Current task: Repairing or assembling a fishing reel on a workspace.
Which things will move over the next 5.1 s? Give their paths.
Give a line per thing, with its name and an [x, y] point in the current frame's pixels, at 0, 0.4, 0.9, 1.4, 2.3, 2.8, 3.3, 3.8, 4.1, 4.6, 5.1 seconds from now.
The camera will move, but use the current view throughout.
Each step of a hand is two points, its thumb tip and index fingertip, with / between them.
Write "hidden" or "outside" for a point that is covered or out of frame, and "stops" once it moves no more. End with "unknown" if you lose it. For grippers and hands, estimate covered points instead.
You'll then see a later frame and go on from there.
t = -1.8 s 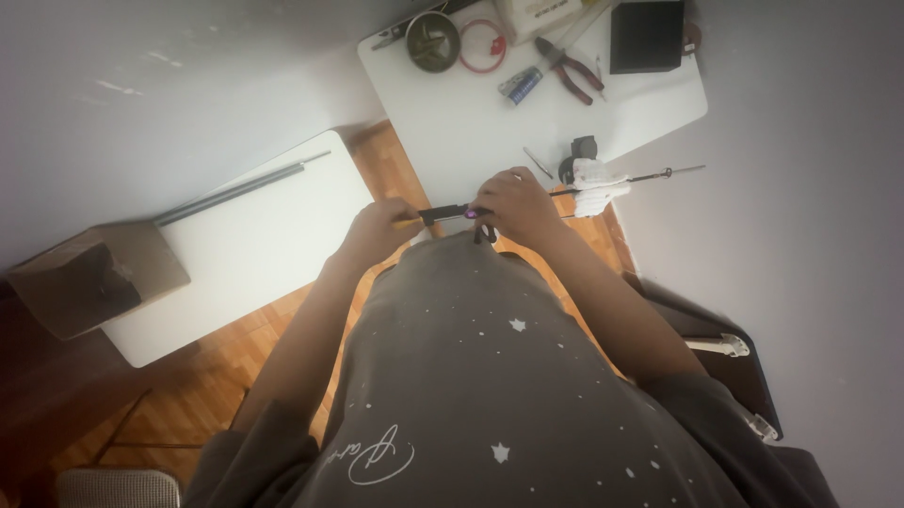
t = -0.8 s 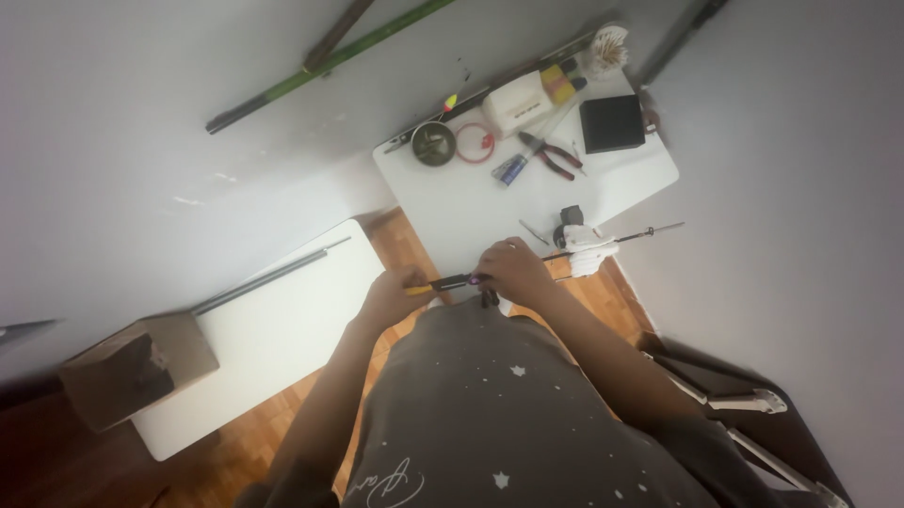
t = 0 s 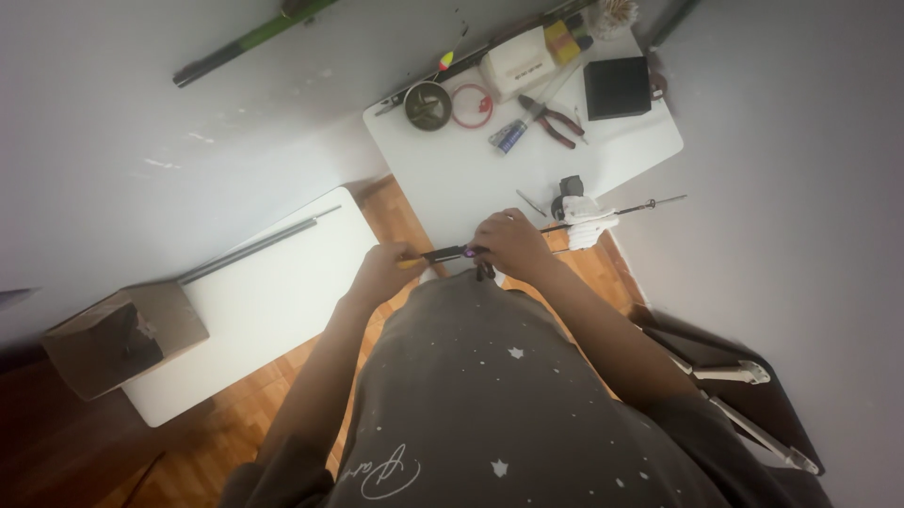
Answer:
yellow-handled screwdriver: [415, 262] [417, 266] [424, 264] [447, 238] [539, 244] [537, 250] [534, 251] [533, 251] [537, 241] [524, 246] [526, 247]
fishing rod with black and purple reel: [476, 253] [475, 252] [477, 254] [482, 248] [499, 242] stops
left hand: [424, 267]/[415, 262] [424, 271]/[416, 258] [420, 264]/[418, 264] [438, 244]/[440, 237] [464, 256]/[461, 253] [460, 259]/[457, 259] [462, 261]/[454, 260] [456, 258]/[455, 265] [447, 256]/[446, 260] [497, 249]/[488, 241] [495, 248]/[490, 243]
right hand: [475, 261]/[473, 250] [475, 261]/[474, 251] [474, 263]/[475, 252] [470, 259]/[471, 229] [564, 213]/[541, 229] [564, 220]/[541, 236] [559, 220]/[539, 236] [558, 221]/[536, 237] [565, 221]/[542, 232] [513, 244]/[513, 239] [502, 251]/[505, 247]

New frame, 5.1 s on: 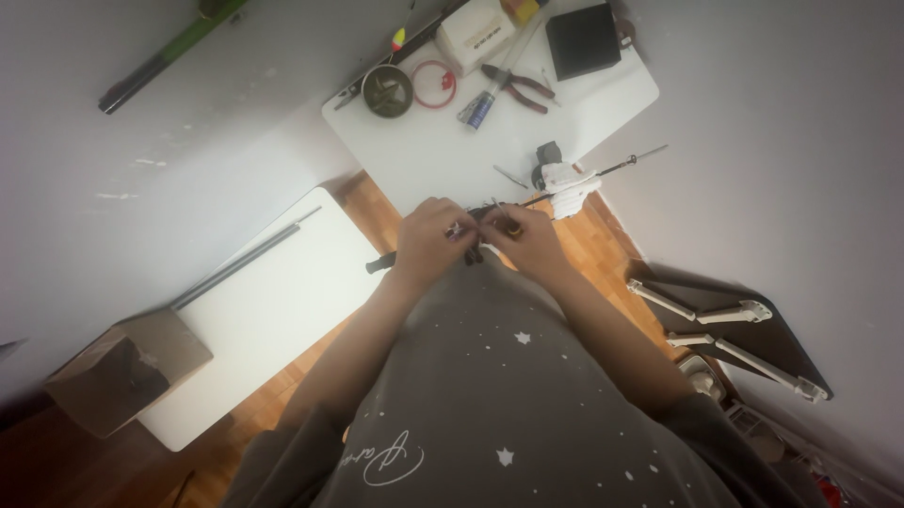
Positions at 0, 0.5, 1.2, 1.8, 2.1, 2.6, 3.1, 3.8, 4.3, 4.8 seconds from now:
yellow-handled screwdriver: [508, 223] [503, 203] [511, 189] [487, 223] [504, 205] [515, 227] [545, 207] [643, 15] [616, 12] [615, 11]
fishing rod with black and purple reel: [479, 222] [477, 222] [479, 222] [472, 224] [477, 220] [479, 217] [493, 214] [512, 204] [519, 197] [525, 193]
left hand: [475, 230]/[468, 226] [467, 228]/[461, 221] [443, 242]/[440, 234] [465, 233]/[460, 217] [465, 232]/[461, 215] [474, 234]/[475, 215] [500, 216]/[505, 199] [497, 203]/[489, 189] [507, 208]/[487, 182] [507, 208]/[487, 184]
right hand: [484, 231]/[488, 227] [490, 209]/[491, 211] [506, 195]/[503, 205] [473, 223]/[477, 214] [492, 210]/[487, 200] [493, 232]/[492, 211] [522, 212]/[522, 196] [612, 43]/[618, 40] [595, 43]/[600, 37] [595, 42]/[599, 35]

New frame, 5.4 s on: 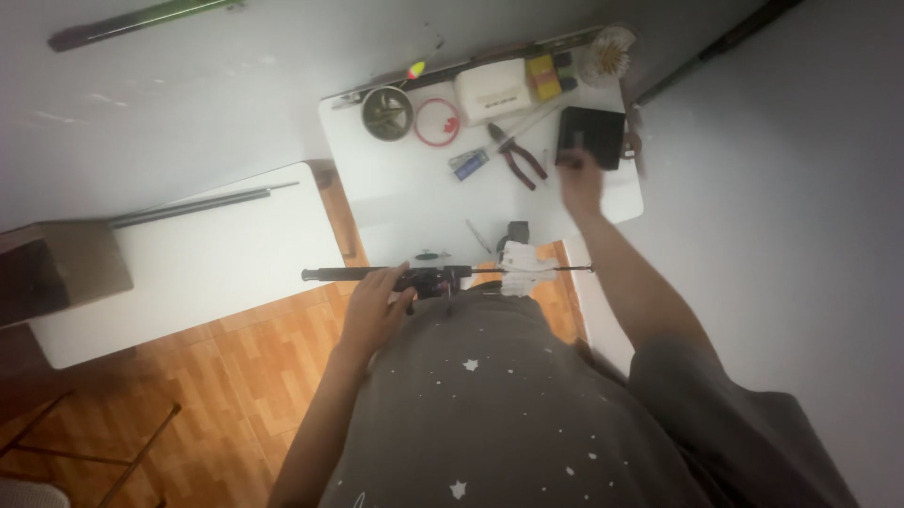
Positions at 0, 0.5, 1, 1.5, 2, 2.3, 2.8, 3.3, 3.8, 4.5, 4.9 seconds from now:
yellow-handled screwdriver: [578, 154] [502, 196] [529, 226] stops
small dark reel side cover: [428, 255] [428, 255] [428, 255] [428, 255] [428, 255] [428, 255] [428, 255] [435, 225] [554, 147] [587, 136] [600, 134]
left hand: [413, 290]/[405, 263] [413, 298]/[409, 266] [404, 303]/[410, 269] [398, 301]/[408, 268] [395, 307]/[405, 274] [397, 306]/[405, 275] [396, 304]/[405, 276] [398, 306]/[404, 275] [399, 307]/[404, 274] [390, 301]/[393, 269] [394, 298]/[392, 263]
right hand: [564, 162]/[567, 154] [511, 206]/[501, 193] [548, 237]/[539, 221] [545, 296]/[556, 280] [509, 277]/[508, 264] [458, 250]/[458, 239] [434, 260]/[440, 247] [444, 235]/[452, 230] [548, 165]/[545, 164] [589, 143]/[613, 140] [603, 142]/[610, 153]

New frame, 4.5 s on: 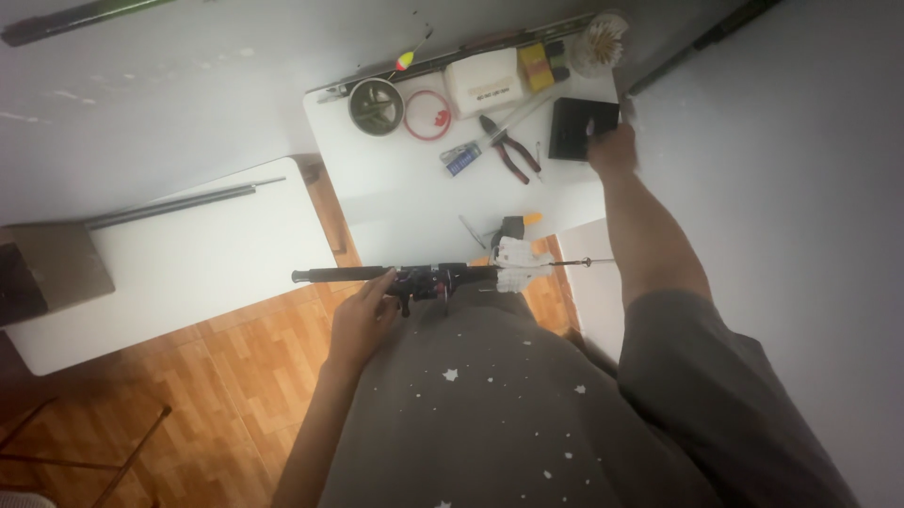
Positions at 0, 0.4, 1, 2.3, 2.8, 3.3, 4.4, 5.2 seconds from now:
left hand: [390, 303]/[392, 271] [394, 301]/[392, 265] [398, 299]/[396, 263] [389, 313]/[392, 283] [389, 304]/[394, 270] [391, 289]/[396, 266] [381, 261]/[390, 249] [391, 271]/[400, 255]
right hand: [592, 135]/[616, 131] [607, 133]/[613, 144] [610, 168]/[618, 157] [436, 299]/[444, 277] [446, 295]/[447, 273] [452, 293]/[453, 271] [405, 318]/[399, 300] [405, 306]/[397, 298]

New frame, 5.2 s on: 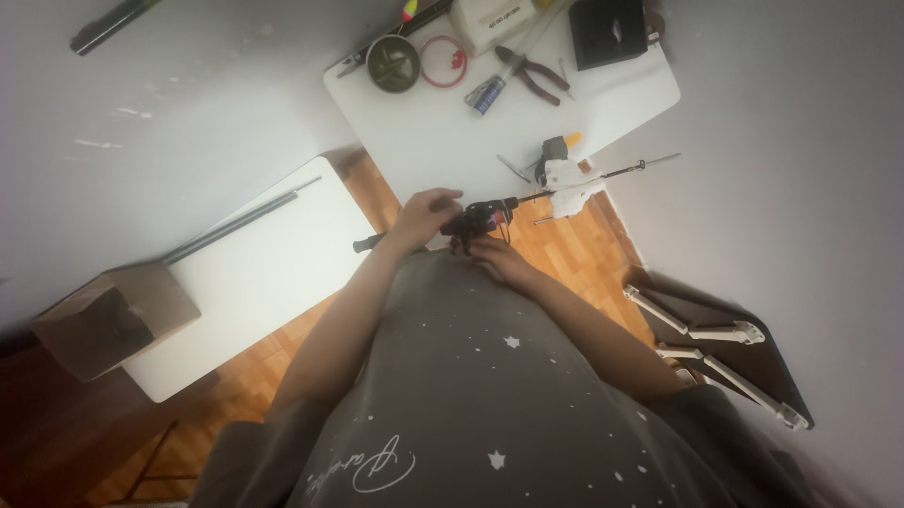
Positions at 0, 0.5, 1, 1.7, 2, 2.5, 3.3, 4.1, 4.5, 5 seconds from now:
left hand: [457, 212]/[461, 196] [453, 210]/[452, 197] [448, 207]/[456, 195] [451, 209]/[448, 212] [452, 207]/[439, 216] [444, 214]/[456, 199] [450, 205]/[447, 208] [446, 207]/[454, 203] [432, 200]/[443, 191] [437, 211]/[446, 202]

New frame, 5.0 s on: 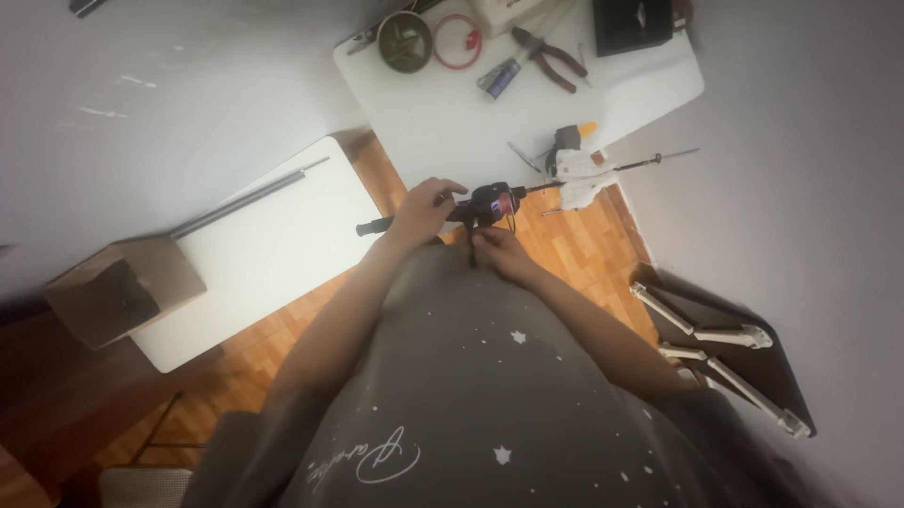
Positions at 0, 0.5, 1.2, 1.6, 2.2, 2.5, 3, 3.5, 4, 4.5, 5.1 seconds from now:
black reel crank handle: [472, 244] [466, 238] [472, 239] [475, 246] [477, 265] [476, 269] [468, 271] [471, 259] [475, 247] [470, 258] [518, 274]
right hand: [477, 239]/[469, 239] [466, 244]/[465, 243] [463, 244]/[470, 240] [473, 244]/[471, 241] [472, 245]/[462, 248] [470, 249]/[463, 250] [462, 253]/[467, 252] [466, 247]/[457, 253] [457, 252]/[470, 249] [470, 245]/[459, 247] [521, 274]/[515, 263]

